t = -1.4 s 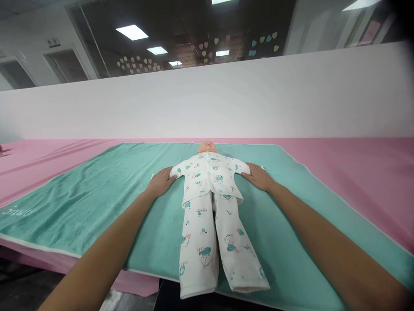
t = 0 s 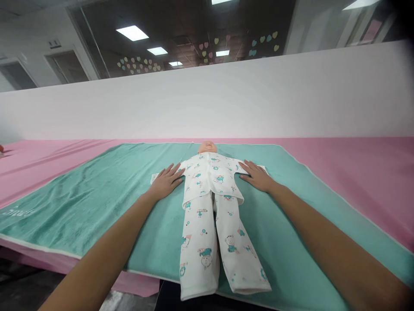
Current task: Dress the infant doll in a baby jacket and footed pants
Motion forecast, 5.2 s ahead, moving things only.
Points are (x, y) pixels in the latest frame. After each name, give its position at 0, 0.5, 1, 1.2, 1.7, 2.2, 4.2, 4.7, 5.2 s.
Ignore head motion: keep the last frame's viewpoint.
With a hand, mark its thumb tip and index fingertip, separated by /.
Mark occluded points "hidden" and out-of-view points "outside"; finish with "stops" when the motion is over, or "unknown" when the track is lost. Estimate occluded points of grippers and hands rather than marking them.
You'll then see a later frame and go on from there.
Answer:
white printed baby pants: (213, 236) (213, 236) (213, 236) (213, 236) (213, 236) (213, 236) (213, 236) (214, 234) (210, 222)
left hand: (182, 180)/(185, 170) (181, 179)/(182, 166) (179, 176)/(179, 169) (179, 176)/(179, 170) (175, 175)/(173, 168) (172, 175)/(172, 171) (133, 188)/(129, 182) (183, 192)/(184, 189) (201, 170)/(201, 168)
right hand: (241, 176)/(240, 163) (241, 175)/(239, 162) (241, 176)/(237, 163) (240, 175)/(237, 163) (241, 174)/(241, 163) (243, 173)/(243, 165) (262, 194)/(265, 184) (233, 181)/(230, 184) (225, 173)/(223, 166)

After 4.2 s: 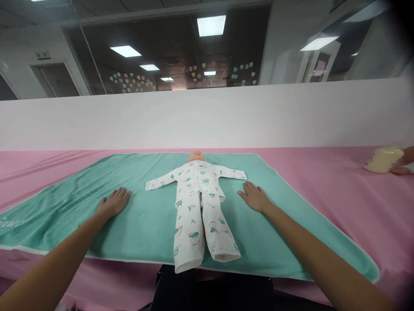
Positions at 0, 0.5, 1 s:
white printed baby pants: (201, 226) (201, 226) (198, 216)
left hand: (129, 193)/(125, 189) (176, 192)/(177, 191) (190, 174)/(191, 173)
right hand: (240, 192)/(243, 185) (216, 183)/(214, 186) (210, 176)/(209, 171)

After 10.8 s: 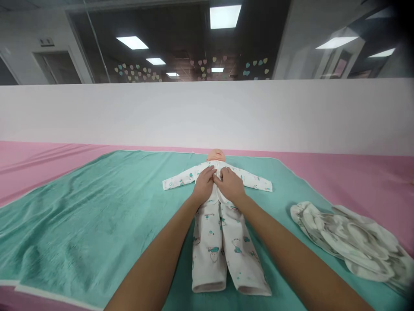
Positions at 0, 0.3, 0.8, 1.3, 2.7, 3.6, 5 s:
white printed baby jacket: (216, 180) (216, 180) (217, 180) (218, 180) (218, 180) (219, 180) (200, 179)
left hand: (212, 177)/(218, 171) (211, 178)/(218, 171) (211, 178)/(219, 170) (212, 180)/(218, 170) (211, 182)/(219, 181) (210, 185)/(221, 183) (195, 176)/(195, 168)
right hand: (216, 174)/(221, 177) (217, 174)/(220, 177) (223, 171)/(224, 177) (225, 171)/(224, 174) (226, 176)/(228, 180) (225, 186)/(227, 190) (205, 171)/(205, 167)

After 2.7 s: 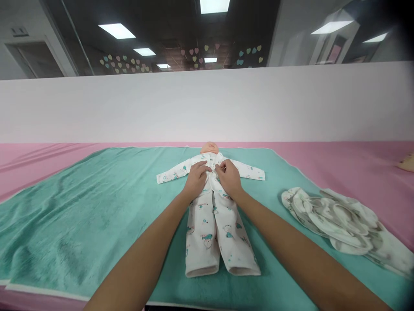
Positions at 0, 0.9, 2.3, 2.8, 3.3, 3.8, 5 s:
white printed baby jacket: (211, 171) (211, 171) (194, 172) (184, 180) (192, 184) (187, 182) (240, 180)
left hand: (203, 173)/(212, 172) (203, 177)/(213, 174) (188, 169)/(188, 161) (181, 167)/(183, 164) (172, 175)/(177, 170) (180, 174)/(177, 172) (229, 172)/(226, 157)
right hand: (218, 167)/(220, 170) (217, 177)/(219, 181) (198, 164)/(198, 159) (190, 170)/(188, 164) (200, 160)/(200, 156) (194, 166)/(193, 159) (271, 166)/(270, 170)

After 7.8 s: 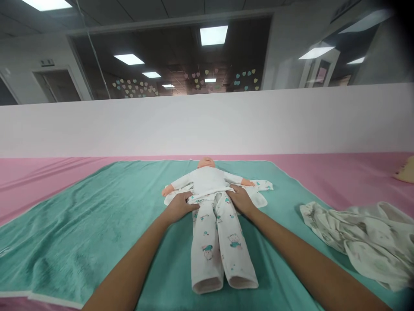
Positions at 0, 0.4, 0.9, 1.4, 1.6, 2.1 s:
white printed baby pants: (217, 238) (219, 241) (224, 247) (228, 265) stops
left hand: (198, 205)/(192, 204) (201, 219)/(199, 206) (208, 240)/(205, 213) (208, 249)/(202, 245) (210, 263)/(206, 243) (217, 284)/(210, 244)
right hand: (227, 190)/(227, 193) (227, 214)/(232, 209) (234, 231)/(230, 214) (237, 246)/(243, 240) (240, 257)/(235, 239) (241, 278)/(237, 249)

